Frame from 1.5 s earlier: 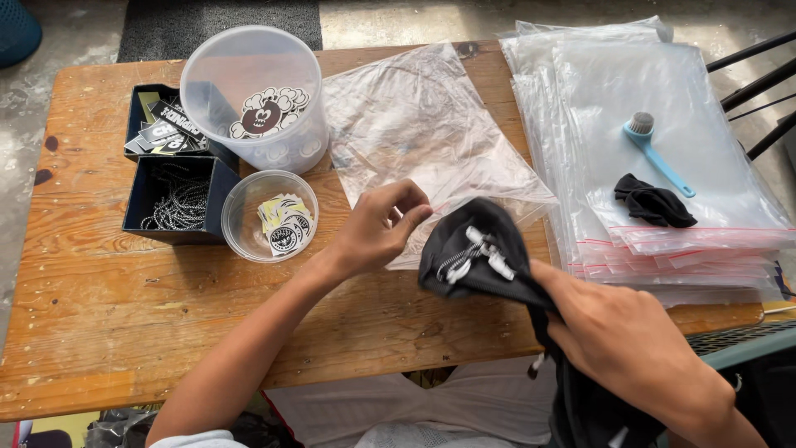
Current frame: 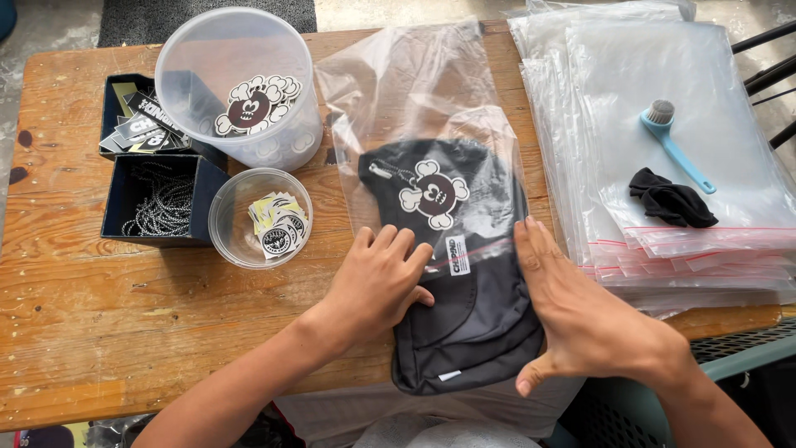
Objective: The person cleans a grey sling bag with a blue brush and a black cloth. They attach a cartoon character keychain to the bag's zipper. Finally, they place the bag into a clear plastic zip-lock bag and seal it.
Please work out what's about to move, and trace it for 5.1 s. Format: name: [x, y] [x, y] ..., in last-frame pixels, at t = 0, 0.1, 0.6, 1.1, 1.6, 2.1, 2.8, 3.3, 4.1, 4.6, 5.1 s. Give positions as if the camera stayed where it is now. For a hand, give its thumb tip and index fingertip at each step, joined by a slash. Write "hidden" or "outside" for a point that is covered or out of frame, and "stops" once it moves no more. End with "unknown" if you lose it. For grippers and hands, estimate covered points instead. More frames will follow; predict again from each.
dark grey sling bag with cartoon keychain: [455, 264] [455, 257] [448, 212] [456, 174] [459, 165] [449, 166] [449, 176] stops
clear plastic zip-lock bag: [423, 149] [428, 145] [443, 142] [447, 150] [454, 165] [446, 172] [434, 186] [386, 199] [446, 181] [459, 184] [453, 180]
small black-and-white round-logo sticker: hidden hidden hidden hidden hidden hidden hidden hidden [441, 221] [437, 211] [433, 200]
left hand: [432, 295]/[413, 264] [432, 289]/[411, 253] [421, 348]/[424, 252] [394, 276]/[417, 248] [418, 283]/[401, 212] [423, 282]/[397, 233] [413, 263]/[411, 251] [389, 340]/[393, 327] [422, 314]/[437, 289] [442, 260]/[435, 265] [432, 289]/[424, 282]
right hand: [512, 402]/[517, 229] [504, 384]/[504, 237] [499, 310]/[510, 243] [509, 275]/[508, 241] [527, 269]/[516, 228] [538, 267]/[515, 247] [300, 239]/[289, 219] [269, 242]/[261, 234] [445, 225]/[439, 205] [460, 325]/[455, 268] [411, 302]/[426, 225]

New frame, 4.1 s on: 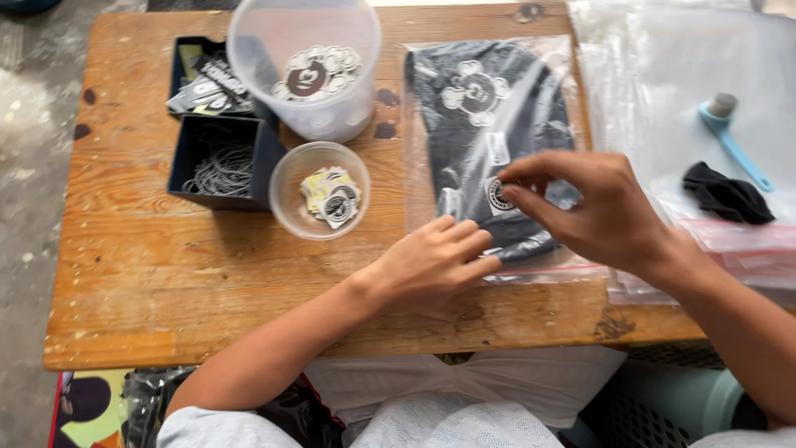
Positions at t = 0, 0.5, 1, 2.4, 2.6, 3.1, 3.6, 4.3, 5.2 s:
clear plastic zip-lock bag: [500, 159] [522, 159] [512, 157] [505, 159] [504, 162] [503, 174] [503, 173] [509, 176] [510, 177]
left hand: [464, 291]/[483, 266] [497, 235]/[492, 238] [481, 265]/[474, 257] [460, 279]/[467, 254] [466, 282]/[470, 259] [469, 298]/[474, 269] [476, 295]/[491, 265] [478, 293]/[491, 267] [484, 293]/[493, 267]
right hand: [504, 199]/[500, 179] [506, 302]/[505, 245] [456, 277]/[475, 203] [604, 266]/[605, 271] [606, 265]/[602, 275] [592, 279]/[593, 287] [595, 280]/[590, 288] [584, 284]/[579, 288] [578, 286]/[576, 290]

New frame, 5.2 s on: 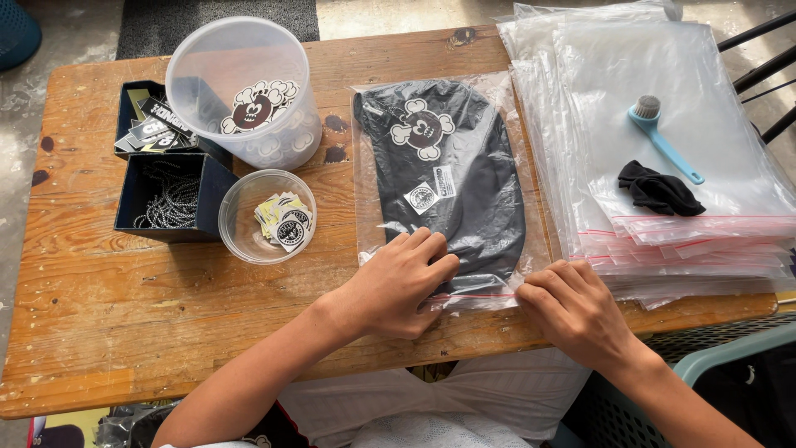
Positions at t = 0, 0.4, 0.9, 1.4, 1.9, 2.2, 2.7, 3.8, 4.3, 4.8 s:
right hand: [522, 290]/[521, 294] [522, 296]/[519, 298] [512, 294]/[505, 295] [504, 299]/[503, 299] [500, 302]/[497, 302] [488, 298]/[496, 301] [483, 296]/[488, 301] [465, 300]/[470, 298] [458, 301]/[467, 304] [455, 300]/[451, 301]

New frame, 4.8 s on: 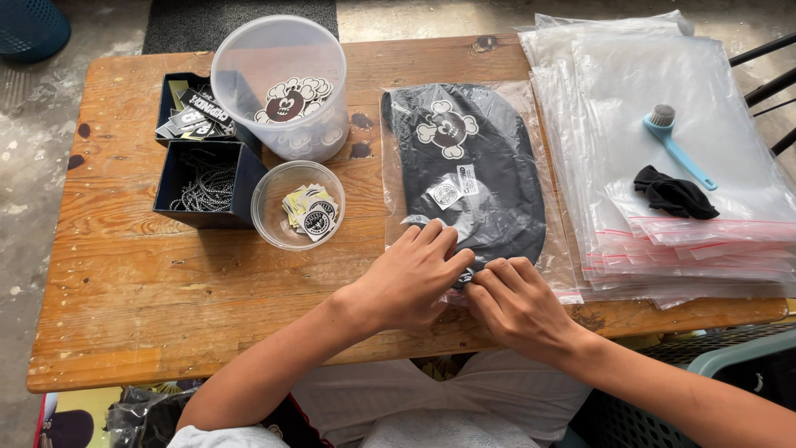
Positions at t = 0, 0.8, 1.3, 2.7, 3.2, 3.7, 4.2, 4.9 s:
left hand: [441, 297]/[453, 267] [418, 304]/[439, 264] [409, 306]/[436, 263] [405, 307]/[436, 260] [405, 304]/[438, 260] [402, 300]/[436, 260] [402, 303]/[439, 260] [483, 318]/[494, 276]
right hand: [476, 289]/[470, 290] [467, 289]/[462, 295] [448, 292]/[450, 294] [432, 294]/[436, 291] [431, 293]/[435, 291] [429, 291]/[427, 289] [434, 298]/[435, 298] [468, 100]/[471, 64]

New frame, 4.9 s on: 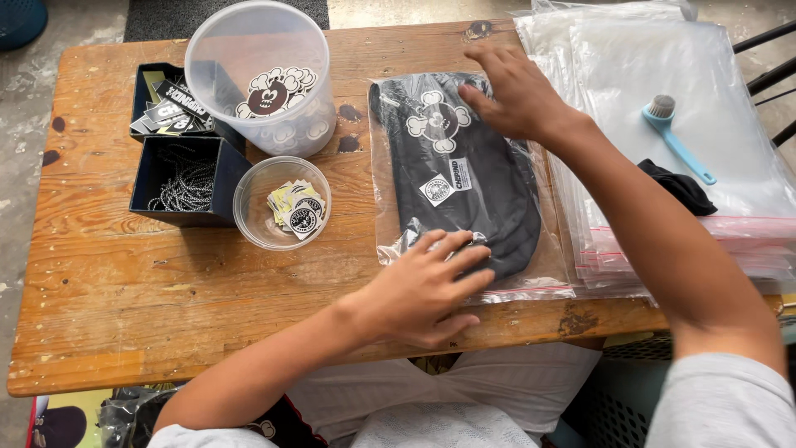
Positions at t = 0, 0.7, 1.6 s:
dark grey sling bag with cartoon keychain: [463, 175] [511, 187] [493, 217]
clear plastic zip-lock bag: [468, 184] [495, 203] [482, 233]
small black-and-white round-logo sticker: [437, 189] [472, 179] hidden
left hand: [476, 319]/[488, 277] [463, 228]/[443, 232] [459, 248]/[472, 218]
right hand: [461, 91]/[464, 52] [607, 133]/[615, 143] [548, 196]/[503, 166]

